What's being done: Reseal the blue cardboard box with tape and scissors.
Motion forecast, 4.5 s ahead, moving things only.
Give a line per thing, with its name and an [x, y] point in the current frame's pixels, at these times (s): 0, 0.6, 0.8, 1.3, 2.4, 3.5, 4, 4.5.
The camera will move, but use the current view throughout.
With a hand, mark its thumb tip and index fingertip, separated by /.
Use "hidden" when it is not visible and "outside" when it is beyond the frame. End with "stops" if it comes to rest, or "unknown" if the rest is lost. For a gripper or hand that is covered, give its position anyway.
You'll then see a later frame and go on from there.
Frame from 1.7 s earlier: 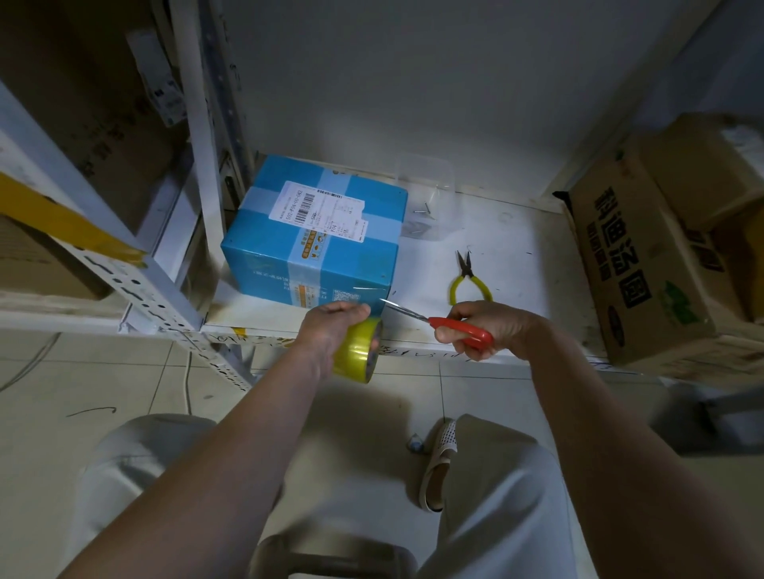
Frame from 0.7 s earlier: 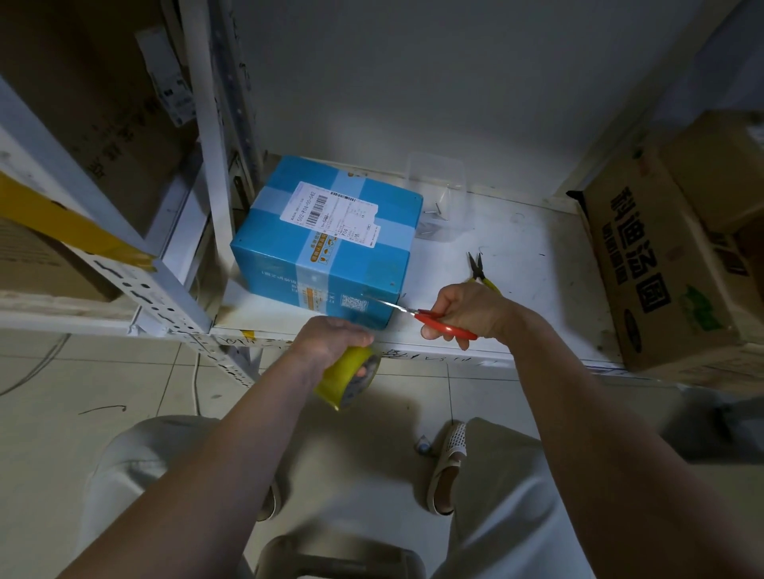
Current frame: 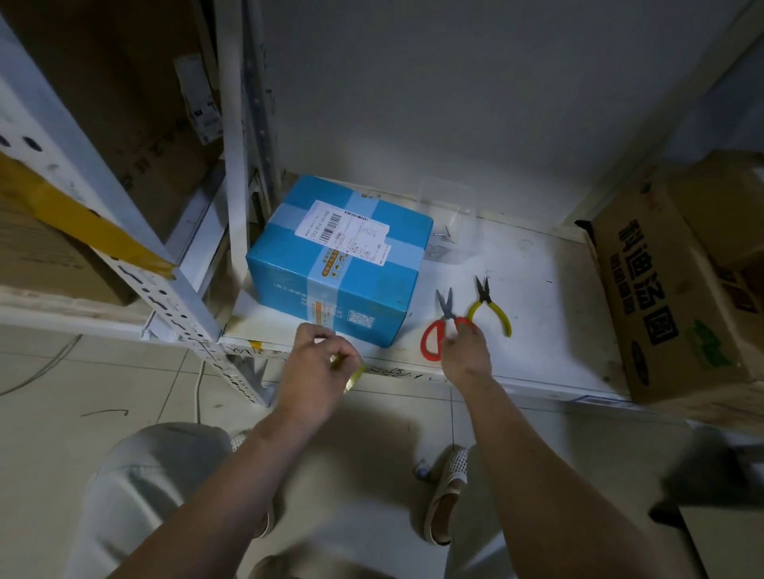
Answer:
blue cardboard box: [340, 258] [338, 256] [338, 256] [338, 260] [358, 277] [360, 294] stops
yellowish tape roll: [347, 371] hidden hidden hidden [357, 388] [329, 462] [333, 429] [288, 415]
red-handled scissors: [444, 327] [430, 371] stops
left hand: [356, 359]/[359, 359] [350, 346]/[348, 358] [354, 347]/[351, 361] [375, 356]/[375, 364] [368, 385]/[367, 388] [357, 412]/[355, 402] [347, 412]/[347, 409] [323, 375]/[304, 360]
right hand: [448, 336]/[455, 324] [379, 313]/[402, 276] [363, 309]/[403, 276] [412, 298]/[413, 273] [406, 298]/[409, 278] [356, 396]/[356, 395] [356, 360]/[361, 364] [353, 333]/[353, 336]

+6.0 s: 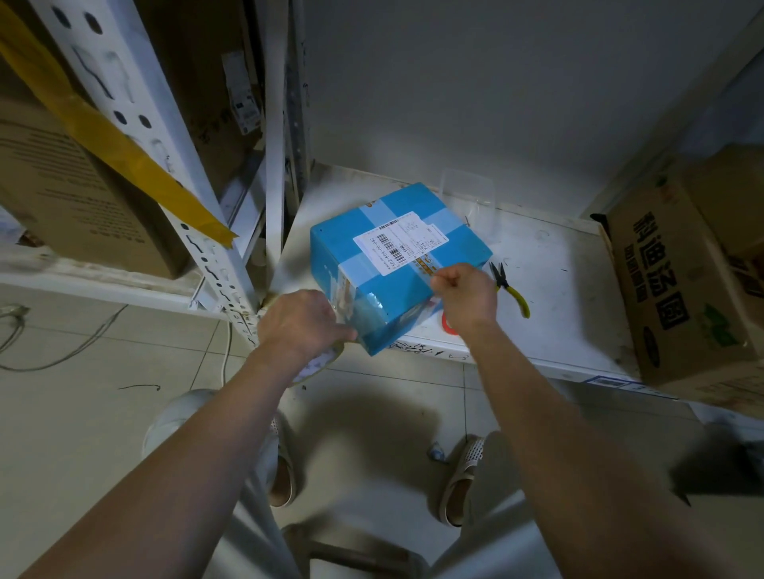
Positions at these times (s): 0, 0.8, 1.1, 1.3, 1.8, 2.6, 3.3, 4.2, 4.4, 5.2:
blue cardboard box: [398, 263] [396, 263] [396, 265] [396, 264] [395, 264] [395, 262] [394, 261] [376, 248] stops
yellowish tape roll: [310, 357] [341, 325] [330, 315] [322, 315] [331, 348] [336, 349] [338, 355] [361, 356] [357, 364] [371, 362]
left hand: [363, 324]/[334, 317] [362, 310]/[352, 309] [353, 294]/[344, 301] [351, 294]/[342, 296] [368, 305]/[347, 305] [373, 310]/[345, 307] [374, 312]/[349, 316] [376, 344]/[373, 314] [379, 349]/[374, 326] [394, 347]/[387, 329]
right hand: [433, 276]/[430, 276] [393, 306]/[385, 288] [397, 304]/[379, 285] [374, 297]/[372, 294] [390, 286]/[405, 301] [391, 289]/[405, 300] [384, 285]/[405, 275] [387, 282]/[397, 251] [386, 281]/[394, 250] [378, 297]/[401, 249]

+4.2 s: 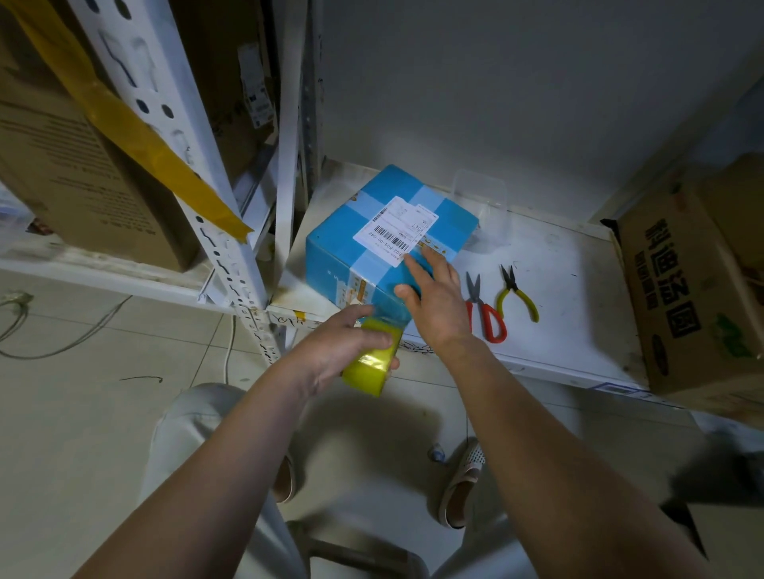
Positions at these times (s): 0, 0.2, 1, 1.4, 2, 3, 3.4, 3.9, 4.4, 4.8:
yellowish tape roll: [372, 356] [368, 365] [381, 362] [379, 352] [380, 358] [383, 358] [380, 358] [375, 361] [350, 358] [367, 341]
red-handled scissors: [481, 309] [481, 309] [481, 309] [481, 309] [478, 306] [487, 367] [468, 349] [447, 339] [447, 343] [483, 348]
left hand: [389, 344]/[386, 314] [392, 350]/[386, 326] [405, 348]/[397, 329] [401, 344]/[400, 319] [396, 329]/[393, 316] [397, 318]/[395, 315] [399, 317]/[391, 315] [395, 320]/[386, 317] [379, 326]/[374, 323] [365, 322]/[362, 322]
right hand: [399, 282]/[409, 251] [398, 280]/[407, 250] [390, 297]/[414, 249] [388, 303]/[412, 249] [462, 320]/[490, 317] [466, 373]/[469, 385] [446, 348]/[454, 371] [428, 344]/[437, 356] [422, 356]/[438, 352] [462, 361]/[491, 357]

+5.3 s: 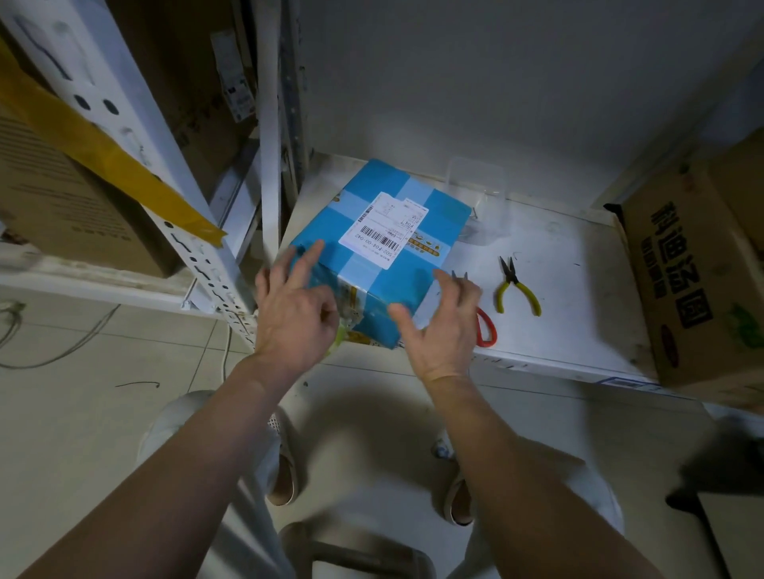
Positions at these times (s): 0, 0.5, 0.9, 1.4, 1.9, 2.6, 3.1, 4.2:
blue cardboard box: [378, 249] [390, 246] [404, 261] [401, 259] [401, 259] [398, 260] [402, 267] [410, 264]
yellowish tape roll: [337, 335] [339, 336] [367, 382] [353, 399] [346, 386] [346, 379] [339, 367] [321, 323]
left hand: [332, 317]/[330, 317] [344, 311]/[344, 311] [370, 349]/[368, 352] [364, 353]/[356, 353] [372, 379]/[371, 368] [370, 346]/[348, 298] [364, 347]/[354, 341] [349, 293]/[323, 292]
right hand: [393, 297]/[436, 269] [429, 308]/[442, 262] [469, 324]/[469, 285] [363, 365]/[363, 354] [351, 332]/[352, 336] [384, 317]/[374, 302] [387, 312]/[391, 321] [390, 286]/[410, 275]

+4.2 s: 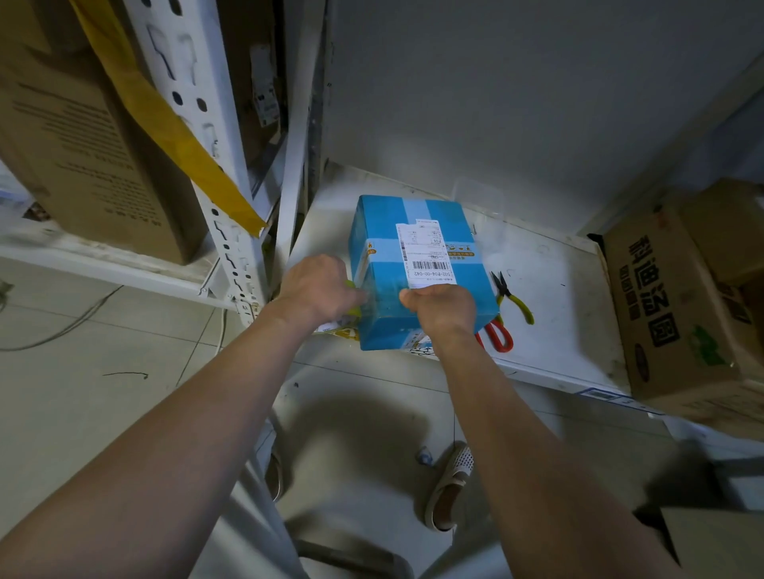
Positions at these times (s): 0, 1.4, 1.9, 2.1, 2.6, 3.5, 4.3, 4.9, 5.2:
blue cardboard box: [420, 270] [420, 270] [399, 259] [392, 253] [385, 249] [387, 259] stops
yellowish tape roll: [341, 314] [339, 321] [342, 342] [364, 352] [396, 355] [412, 376] [403, 374] [405, 366] [404, 367]
red-handled scissors: [495, 333] [495, 333] [495, 333] [495, 333] [495, 333] [495, 333] [495, 333] [495, 333] [486, 318]
left hand: [369, 289]/[346, 287] [374, 302]/[344, 295] [383, 313]/[364, 296] [391, 308]/[379, 307] [422, 335]/[408, 313] [438, 347]/[429, 333] [430, 350]/[426, 337] [432, 339]/[429, 332] [431, 348]/[421, 331]
right hand: [404, 287]/[421, 279] [398, 289]/[436, 278] [418, 277]/[430, 266] [426, 273]/[432, 260] [414, 282]/[423, 252] [436, 280]/[430, 268] [416, 315]/[437, 269] [417, 322]/[435, 271] [494, 325]/[514, 312]

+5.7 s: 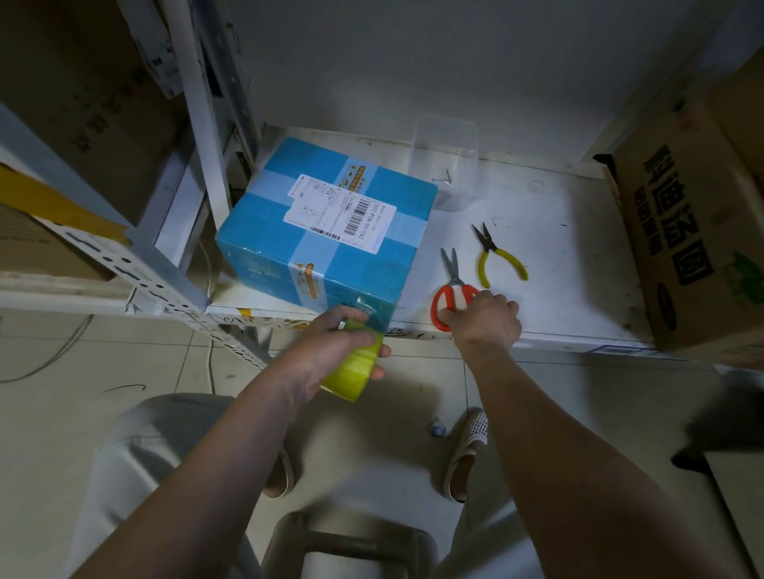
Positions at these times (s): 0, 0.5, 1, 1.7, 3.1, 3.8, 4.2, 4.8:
blue cardboard box: [327, 230] [327, 230] [327, 230] [327, 230] [324, 238] [333, 235] [326, 238] [310, 248]
yellowish tape roll: [352, 362] [345, 367] [348, 368] [349, 369] hidden [365, 355] [302, 357] [272, 391]
red-handled scissors: [456, 290] [470, 352] [429, 359] [413, 351] [408, 321] stops
left hand: [376, 338]/[372, 318] [370, 330]/[363, 318] [368, 319]/[362, 317] [373, 320]/[363, 318] [317, 315]/[321, 315] [365, 334]/[369, 336] [291, 343]/[294, 343] [275, 339]/[274, 346]
right hand: [444, 309]/[482, 300] [454, 354]/[466, 358] [417, 355]/[428, 364] [406, 357]/[417, 352] [361, 304]/[392, 253] [428, 275]/[431, 237] [431, 284]/[434, 235] [278, 352]/[278, 344]

